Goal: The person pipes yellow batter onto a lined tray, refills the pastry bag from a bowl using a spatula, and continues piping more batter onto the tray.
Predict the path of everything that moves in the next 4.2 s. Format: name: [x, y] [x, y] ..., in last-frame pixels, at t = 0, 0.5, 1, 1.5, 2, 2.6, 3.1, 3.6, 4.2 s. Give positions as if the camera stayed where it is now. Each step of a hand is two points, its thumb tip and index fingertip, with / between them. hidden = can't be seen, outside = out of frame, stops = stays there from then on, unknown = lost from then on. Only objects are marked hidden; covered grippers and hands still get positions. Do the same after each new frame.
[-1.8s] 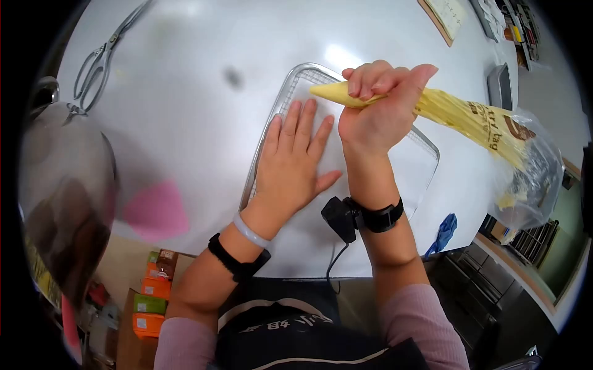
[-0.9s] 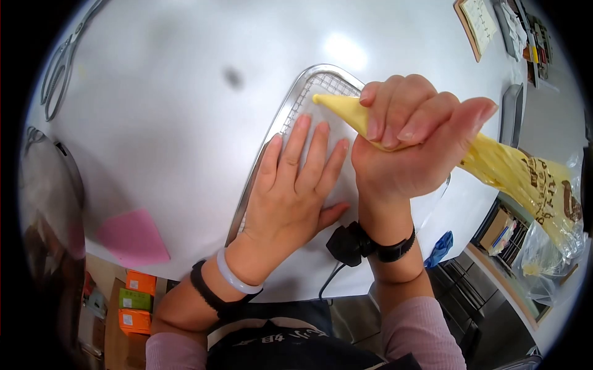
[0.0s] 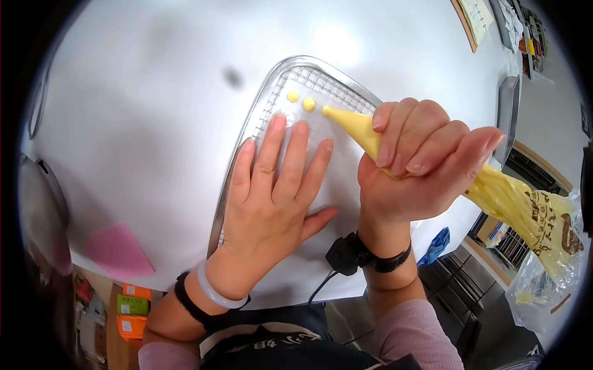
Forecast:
plastic pastry bag with yellow batter: [494, 191] [495, 192] [503, 206] [496, 200] [496, 203] [496, 210] [493, 210] [500, 223] [492, 218]
left hand: [326, 202]/[326, 143] [322, 203]/[328, 145] [317, 206]/[330, 151] [317, 204]/[331, 155] [319, 203]/[329, 152] [327, 200]/[324, 149] [327, 202]/[324, 148] [330, 200]/[327, 146] [328, 201]/[330, 148]
right hand: [503, 145]/[423, 163] [503, 150]/[435, 173] [515, 176]/[458, 193] [504, 168]/[458, 188] [502, 173]/[460, 194] [502, 180]/[467, 199] [498, 183]/[466, 201] [506, 196]/[476, 212] [497, 192]/[471, 209]

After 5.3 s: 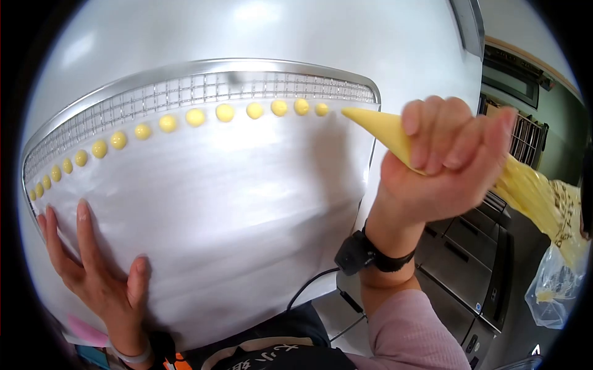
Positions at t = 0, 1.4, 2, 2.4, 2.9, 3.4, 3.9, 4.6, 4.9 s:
plastic pastry bag with yellow batter: [517, 183] [506, 165] hidden hidden hidden hidden hidden hidden hidden
right hand: [513, 117]/[461, 163] [498, 113]/[466, 154] unknown

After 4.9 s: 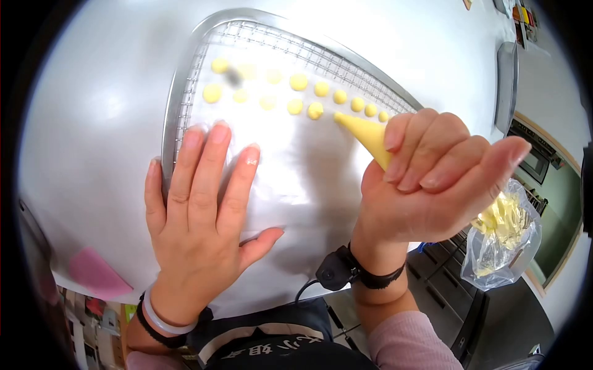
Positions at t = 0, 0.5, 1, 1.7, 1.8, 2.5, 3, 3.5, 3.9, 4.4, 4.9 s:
plastic pastry bag with yellow batter: [496, 213] [496, 204] [502, 210] [500, 209] [499, 203] [497, 211] [494, 206] [497, 211] [494, 210] [492, 208] [508, 211]
right hand: [524, 157]/[443, 187] [517, 153]/[450, 187] [521, 171]/[467, 194] [514, 174]/[470, 195] [514, 169]/[471, 188] [511, 182]/[474, 196] [503, 175]/[472, 192] [510, 182]/[480, 198] [505, 181]/[477, 195] [502, 181]/[475, 195] [516, 179]/[492, 196]

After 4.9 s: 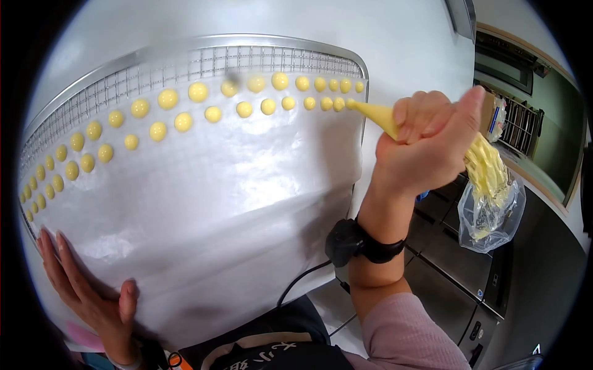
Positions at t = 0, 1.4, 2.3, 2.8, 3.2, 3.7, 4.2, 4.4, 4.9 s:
right hand: [482, 90]/[439, 137] outside unknown

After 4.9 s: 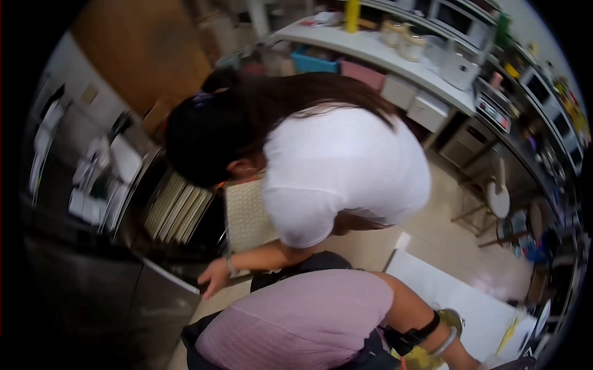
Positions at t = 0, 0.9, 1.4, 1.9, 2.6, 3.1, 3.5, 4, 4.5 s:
plastic pastry bag with yellow batter: outside [495, 358] [489, 352] [503, 334] [475, 284] [472, 269] [493, 255] [475, 334] [465, 343]
pink spatula: [403, 359] [403, 359] [403, 359] [408, 347] [427, 340] [416, 344] [412, 368] outside outside
left hand: outside outside/[510, 359] [481, 350]/[509, 338] [507, 328]/[514, 326] [469, 261]/[472, 259] [457, 258]/[461, 252] [477, 265]/[485, 254] [459, 347]/[485, 340] [451, 358]/[473, 349]
right hand: outside/[477, 362] [461, 362]/[466, 357] [462, 357]/[466, 352] [410, 355]/[408, 360] [423, 356]/[421, 356] [412, 360]/[410, 359] outside outside outside

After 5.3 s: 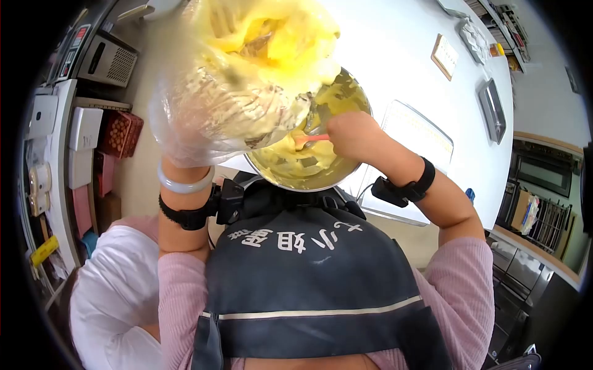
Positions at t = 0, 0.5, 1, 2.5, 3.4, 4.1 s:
plastic pastry bag with yellow batter: [243, 79] [172, 76] [276, 84] [266, 44] [358, 62] [324, 134]
pink spatula: [313, 138] [325, 121] [419, 107] [321, 153] stops
left hand: [207, 97]/[198, 69] [171, 122]/[159, 90] [322, 101]/[305, 39] [196, 36]/outside [342, 22]/[352, 4] [431, 133]/[422, 125]
right hand: [339, 135]/[342, 137] [370, 136]/[363, 129] [476, 171]/[480, 151] [341, 74]/[326, 68] [366, 81]/[352, 22] [331, 105]/[332, 99]

